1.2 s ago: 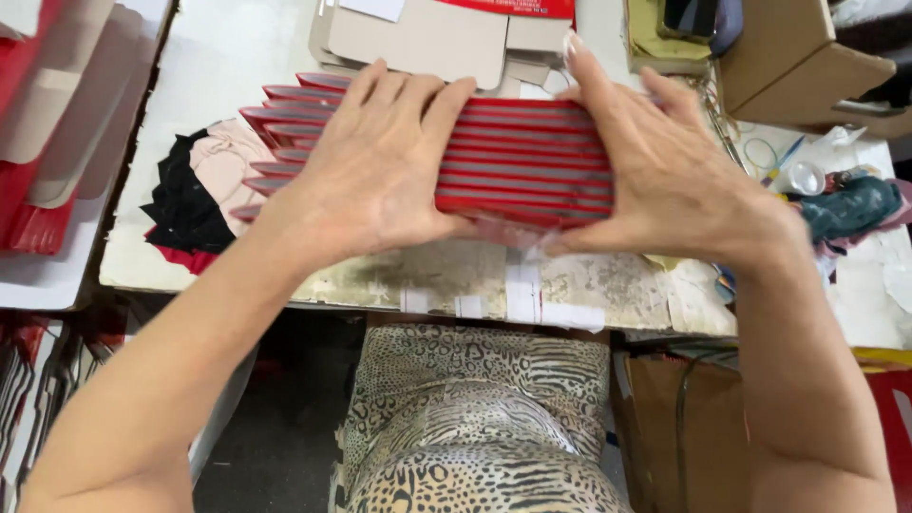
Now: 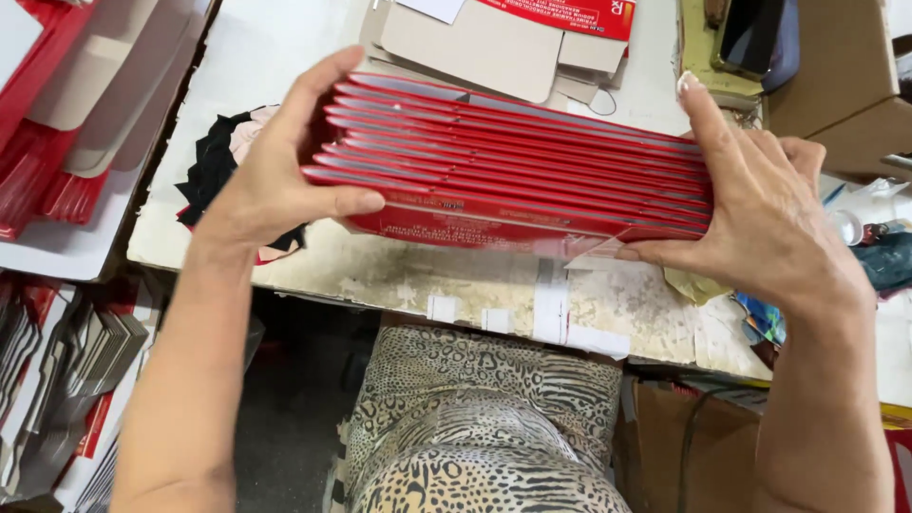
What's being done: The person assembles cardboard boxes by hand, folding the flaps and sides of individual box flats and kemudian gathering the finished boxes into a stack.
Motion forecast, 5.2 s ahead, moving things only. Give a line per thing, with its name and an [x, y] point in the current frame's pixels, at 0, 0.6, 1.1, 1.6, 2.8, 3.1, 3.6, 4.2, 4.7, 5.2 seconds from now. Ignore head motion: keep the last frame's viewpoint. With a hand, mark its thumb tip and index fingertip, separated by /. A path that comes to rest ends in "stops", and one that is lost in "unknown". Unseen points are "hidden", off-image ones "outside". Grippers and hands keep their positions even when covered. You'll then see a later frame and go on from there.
stack of flattened red cardboard boxes: [510, 164] [522, 193] [580, 223] [507, 238] [515, 185] [515, 182] [513, 173] [515, 172] [519, 186] [526, 178]
pink, black and red cloth bundle: [225, 164] [225, 164] [225, 164] [225, 164] [379, 116] [390, 100] [294, 146] [253, 145] stops
left hand: [381, 218]/[349, 53] [419, 206]/[374, 156] [495, 257]/[440, 228] [397, 259]/[356, 218] [427, 123]/[405, 119] [426, 139]/[418, 116] [350, 114]/[338, 88] [320, 239]/[338, 217] [299, 233]/[321, 171] [331, 182]/[351, 155]
right hand: [631, 266]/[699, 83] [635, 236]/[722, 103] [599, 188]/[593, 100] [670, 206]/[660, 117] [610, 258]/[658, 99] [611, 253]/[652, 100] [609, 255]/[666, 92] [607, 259]/[677, 96] [611, 264]/[686, 98] [617, 262]/[704, 93]

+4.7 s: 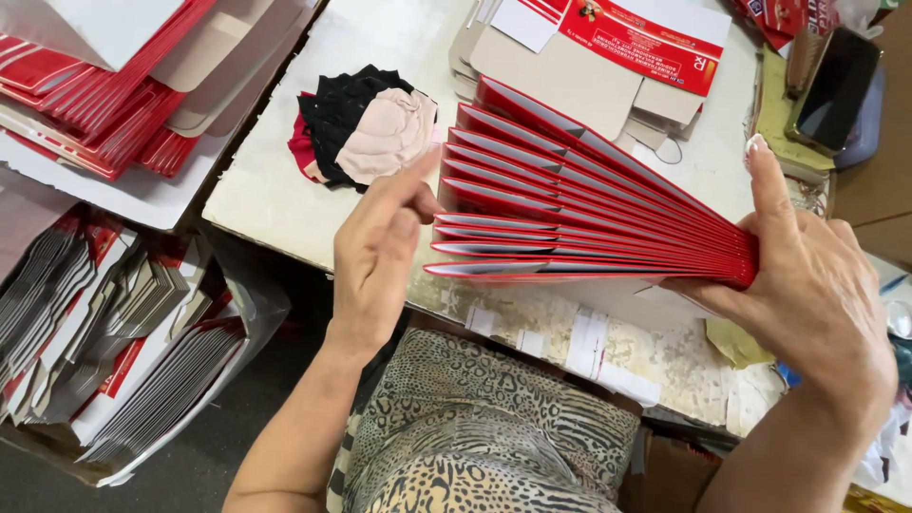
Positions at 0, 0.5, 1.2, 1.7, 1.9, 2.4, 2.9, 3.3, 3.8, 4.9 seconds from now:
stack of flattened red cardboard boxes: [587, 207] [595, 200] [592, 204] [592, 197] [600, 203] [613, 220] [582, 202] [585, 203] [583, 202] [644, 239]
pink, black and red cloth bundle: [363, 131] [363, 131] [363, 131] [366, 108] [506, 93] [533, 102] [372, 122] [487, 136] [453, 144] [441, 135]
left hand: [399, 211]/[423, 159] [436, 170]/[452, 149] [458, 264]/[454, 79] [354, 80]/[360, 28] [527, 169]/[543, 124] [555, 170]/[573, 150] [474, 121]/[489, 100] [514, 162]/[519, 141] [488, 118]/[486, 95] [616, 276]/[638, 201]
right hand: [666, 295]/[771, 148] [671, 295]/[790, 147] [667, 304]/[779, 155] [666, 296]/[771, 146] [665, 293]/[768, 146] [667, 292]/[768, 142] [661, 289]/[757, 147] [660, 290]/[759, 142] [663, 290]/[764, 141] [737, 354]/outside

